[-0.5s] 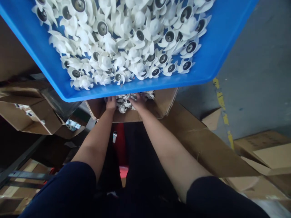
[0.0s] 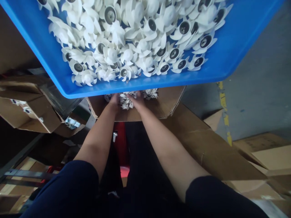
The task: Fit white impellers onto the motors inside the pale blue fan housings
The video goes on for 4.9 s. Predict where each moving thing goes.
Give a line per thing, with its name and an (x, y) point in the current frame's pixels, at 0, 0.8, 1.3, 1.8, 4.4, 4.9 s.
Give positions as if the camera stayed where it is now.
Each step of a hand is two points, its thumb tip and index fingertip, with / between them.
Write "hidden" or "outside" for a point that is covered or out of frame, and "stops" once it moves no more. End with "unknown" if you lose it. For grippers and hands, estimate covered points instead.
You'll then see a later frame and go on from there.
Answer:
handful of white impellers: (126, 101) (134, 112) (140, 110) outside hidden hidden
left hand: (120, 87)/(125, 91) (132, 104)/(129, 95) (129, 97)/(125, 79) unknown
right hand: (126, 95)/(134, 88) (131, 119)/(141, 103) (134, 127)/(151, 94) unknown

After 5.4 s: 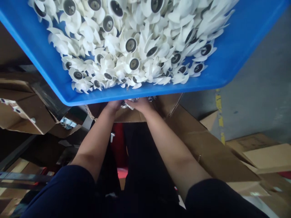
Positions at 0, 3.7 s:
left hand: (125, 85)/(126, 85) (129, 88)/(133, 91)
right hand: (124, 100)/(127, 89) (133, 93)/(137, 85)

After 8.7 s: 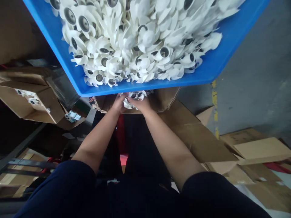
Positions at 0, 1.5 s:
left hand: (129, 91)/(128, 89) (122, 27)/outside
right hand: (126, 97)/(132, 89) (148, 18)/outside

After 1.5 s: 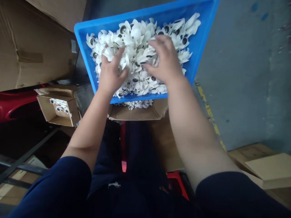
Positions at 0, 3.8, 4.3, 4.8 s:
left hand: (132, 70)/(126, 48) (128, 98)/(128, 99) unknown
right hand: (144, 65)/(145, 44) (137, 102)/(140, 97) (137, 104)/(139, 96) (135, 108)/(139, 97)

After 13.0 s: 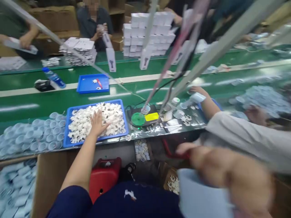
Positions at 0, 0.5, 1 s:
red plastic stool: (104, 180) (94, 194) (115, 169)
left hand: (107, 123)/(100, 112) (118, 175)/(116, 166) (124, 173)/(123, 170)

